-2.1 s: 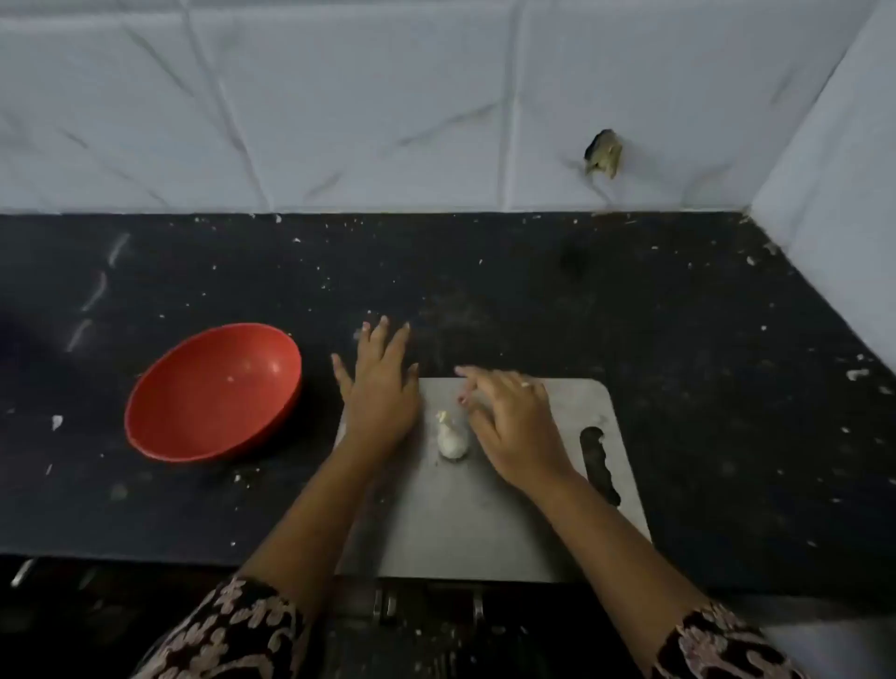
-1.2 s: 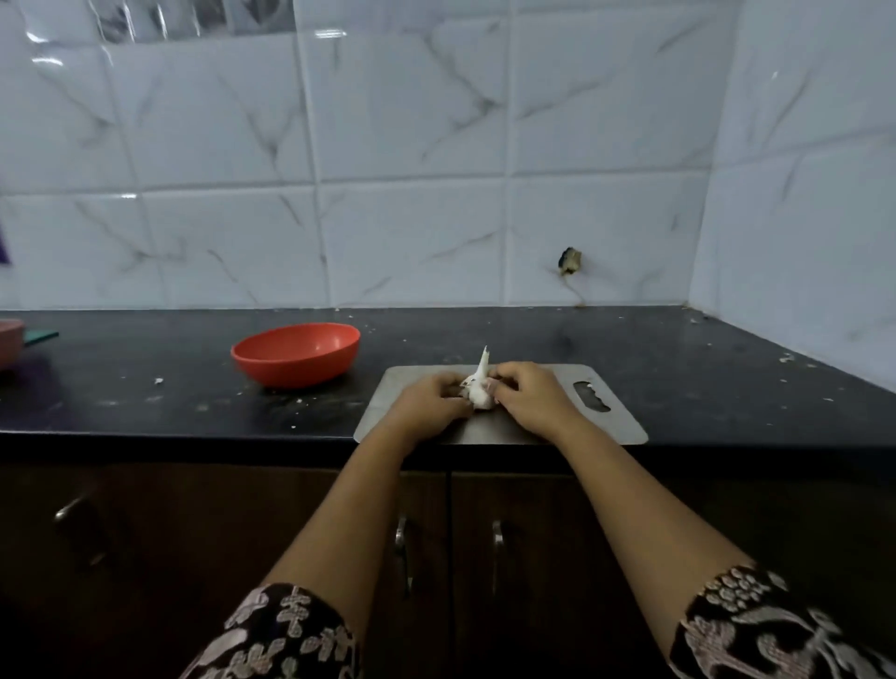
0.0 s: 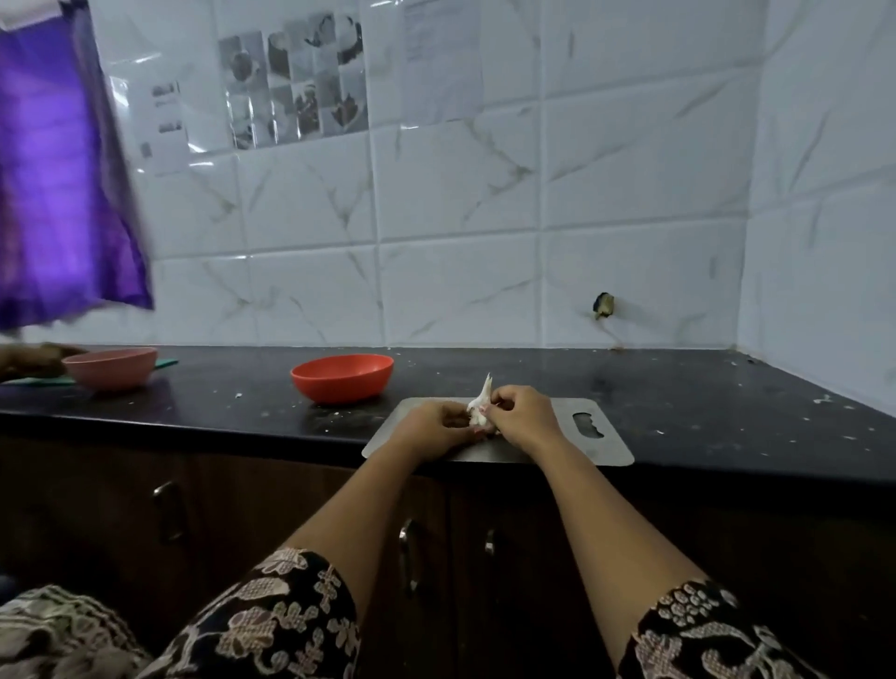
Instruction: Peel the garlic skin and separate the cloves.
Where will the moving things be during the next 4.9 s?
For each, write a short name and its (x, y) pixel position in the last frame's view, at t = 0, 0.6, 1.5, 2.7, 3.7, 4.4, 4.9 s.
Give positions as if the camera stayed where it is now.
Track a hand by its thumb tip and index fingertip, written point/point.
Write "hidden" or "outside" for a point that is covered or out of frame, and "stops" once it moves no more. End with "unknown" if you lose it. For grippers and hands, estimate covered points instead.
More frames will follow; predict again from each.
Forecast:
left hand: (477, 436)/(478, 422) (475, 421)/(472, 411) (469, 401)/(469, 399) (486, 409)/(487, 399) (486, 399)/(484, 408) (482, 403)/(470, 415) (492, 399)/(487, 397)
right hand: (482, 405)/(483, 410) (476, 400)/(473, 394) (475, 381)/(477, 387) (484, 383)/(475, 376) (485, 387)/(480, 393) (490, 391)/(487, 401) (485, 389)/(477, 395)

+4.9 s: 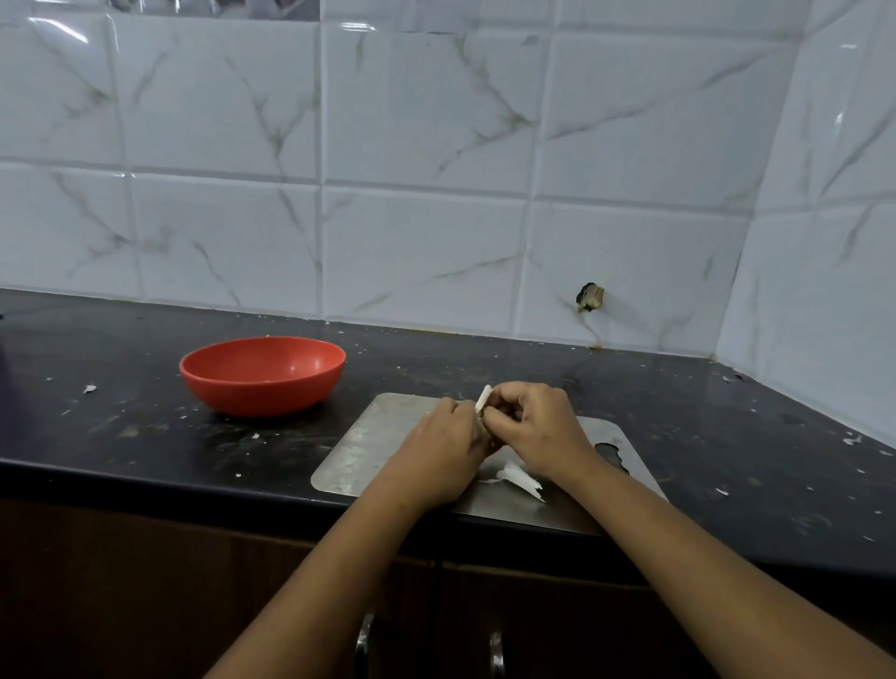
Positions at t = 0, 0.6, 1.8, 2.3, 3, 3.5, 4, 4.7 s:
white garlic bulb with stem: (482, 420) (473, 420) (458, 422) (456, 427) (457, 427) (462, 429) (460, 423) (464, 414)
left hand: (497, 428)/(484, 420) (481, 427)/(473, 412) (455, 407)/(458, 410) (462, 441)/(460, 417) (466, 438)/(455, 419) (477, 447)/(461, 424) (483, 429)/(470, 423) (471, 427)/(469, 412)
right hand: (488, 412)/(481, 424) (470, 410)/(463, 405) (469, 410)/(458, 400) (466, 426)/(461, 435) (463, 416)/(456, 422) (470, 411)/(486, 432) (475, 412)/(479, 428) (481, 406)/(473, 417)

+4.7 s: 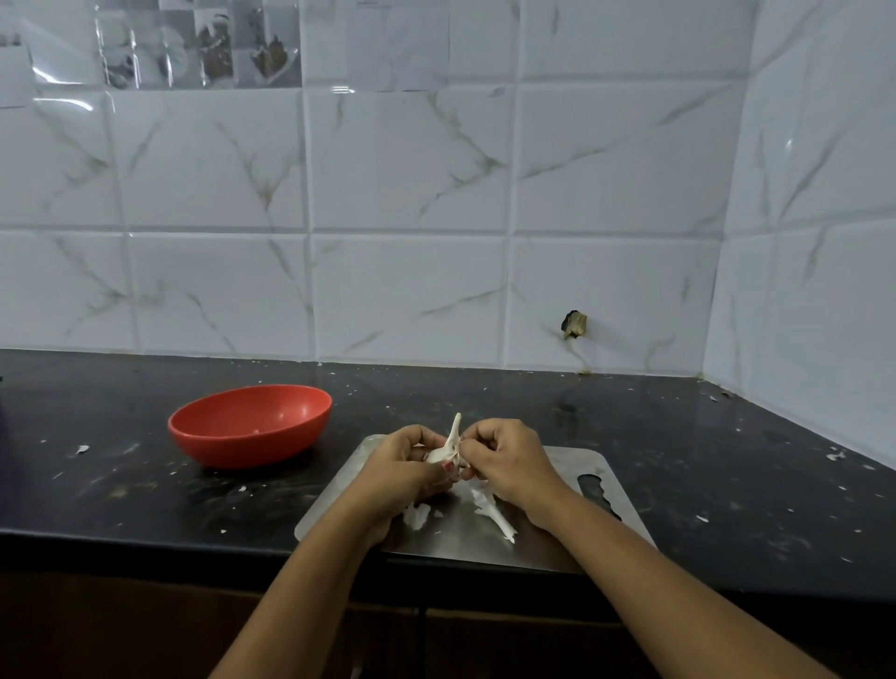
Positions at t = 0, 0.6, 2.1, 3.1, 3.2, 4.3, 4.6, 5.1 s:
white garlic bulb with stem: (445, 455) (447, 456) (447, 452) (404, 443) (391, 442) (435, 460) (516, 468) (474, 458)
papery white garlic skins: (489, 510) (489, 510) (489, 510) (418, 515) (419, 507) (613, 470) (729, 494) (763, 520)
left hand: (453, 467)/(450, 453) (462, 469)/(444, 452) (439, 451)/(444, 441) (383, 429)/(397, 433) (374, 427)/(386, 429) (417, 438)/(431, 442) (496, 444)/(516, 448) (456, 444)/(473, 437)
right hand: (461, 446)/(454, 457) (459, 444)/(459, 453) (450, 439)/(443, 450) (377, 534)/(421, 457) (382, 512)/(415, 460) (583, 416)/(610, 453) (676, 452)/(688, 481) (565, 448)/(543, 437)

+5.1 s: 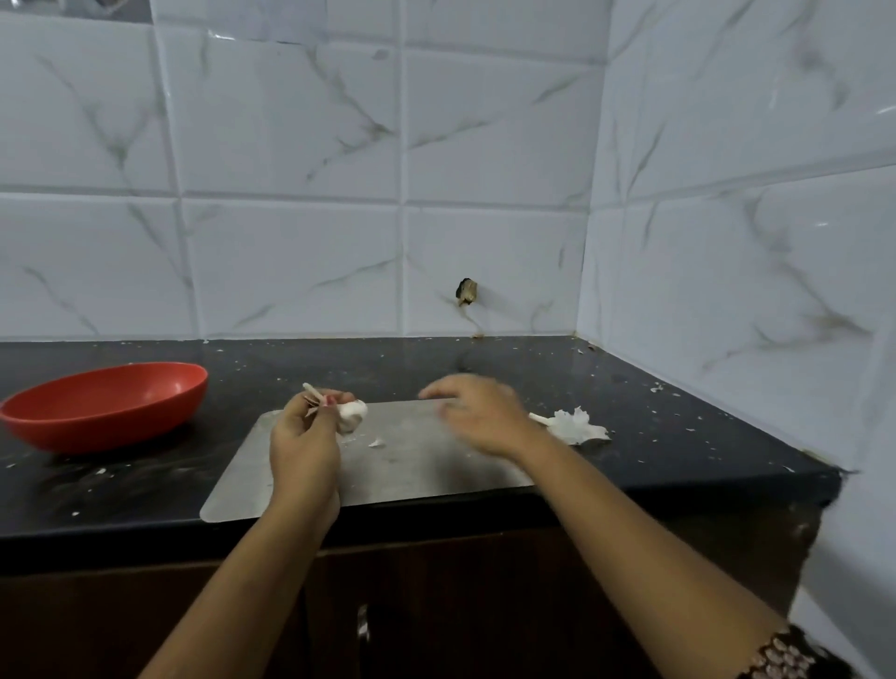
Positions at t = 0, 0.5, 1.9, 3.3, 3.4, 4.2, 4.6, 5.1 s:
white garlic bulb with stem: (350, 414) (387, 422) (388, 432) (380, 445) (380, 445) (384, 442) (382, 440) (376, 432)
left hand: (333, 403)/(347, 395) (370, 405)/(377, 401) (367, 423)/(371, 414) (372, 400)/(368, 425) (374, 400)/(371, 426) (365, 412)/(354, 429) (359, 409)/(351, 428) (351, 406)/(346, 422)
right hand: (435, 398)/(418, 391) (481, 418)/(525, 408) (410, 426)/(412, 432) (388, 436)/(377, 420) (384, 435)/(374, 431) (396, 427)/(381, 442) (388, 425)/(385, 436) (421, 403)/(402, 419)

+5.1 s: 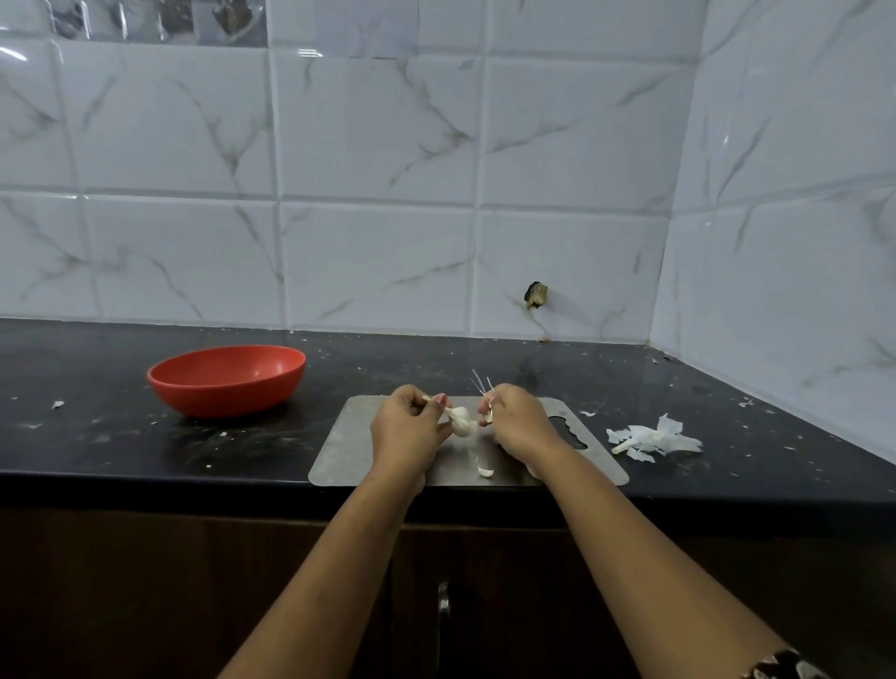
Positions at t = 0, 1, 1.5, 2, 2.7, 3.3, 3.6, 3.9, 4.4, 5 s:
small bunch of garlic cloves: (487, 407) (483, 427) stops
left hand: (436, 394)/(432, 408) (423, 397)/(429, 402) (430, 397)/(437, 402) (452, 399)/(448, 402) (443, 411)/(448, 410) (453, 405)/(450, 411) (455, 407)/(453, 409) (444, 409)/(447, 408) (435, 410)/(445, 406) (447, 407)/(452, 405)
right hand: (500, 397)/(481, 411) (464, 432)/(474, 384) (451, 404)/(433, 393) (464, 399)/(440, 399) (471, 402)/(452, 409) (468, 397)/(453, 408) (473, 394)/(465, 412) (489, 392)/(478, 407) (454, 408)/(444, 410) (483, 388)/(468, 402)

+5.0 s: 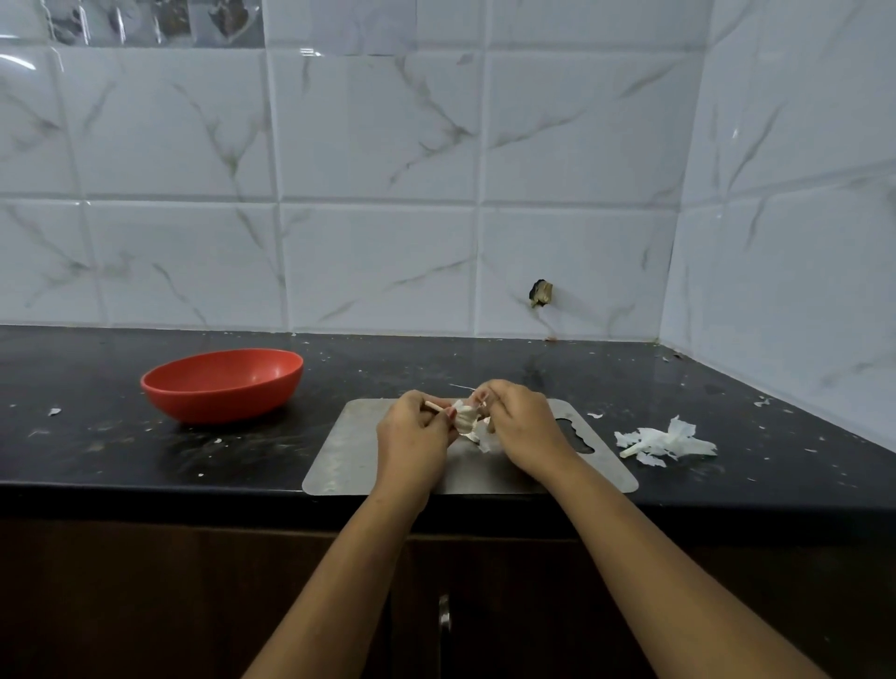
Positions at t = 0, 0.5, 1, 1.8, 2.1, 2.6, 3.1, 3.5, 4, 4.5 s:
white garlic bulb with stem: (465, 416) (453, 424) (455, 418) (467, 415) (461, 419) (461, 416) (457, 418) (447, 420) (454, 409) (449, 408)
left hand: (446, 411)/(452, 409) (436, 422)/(443, 413) (444, 410)/(443, 405) (453, 413)/(460, 411) (450, 412)/(456, 407) (460, 407)/(457, 409) (436, 415)/(447, 409) (428, 419)/(442, 410) (442, 397)/(446, 403) (442, 400)/(450, 406)
right hand: (484, 390)/(469, 405) (482, 408)/(468, 412) (453, 411)/(439, 400) (476, 393)/(465, 403) (470, 394)/(451, 403) (468, 398)/(455, 407) (497, 393)/(483, 409) (488, 394)/(470, 401) (455, 404)/(444, 403) (455, 396)/(448, 412)

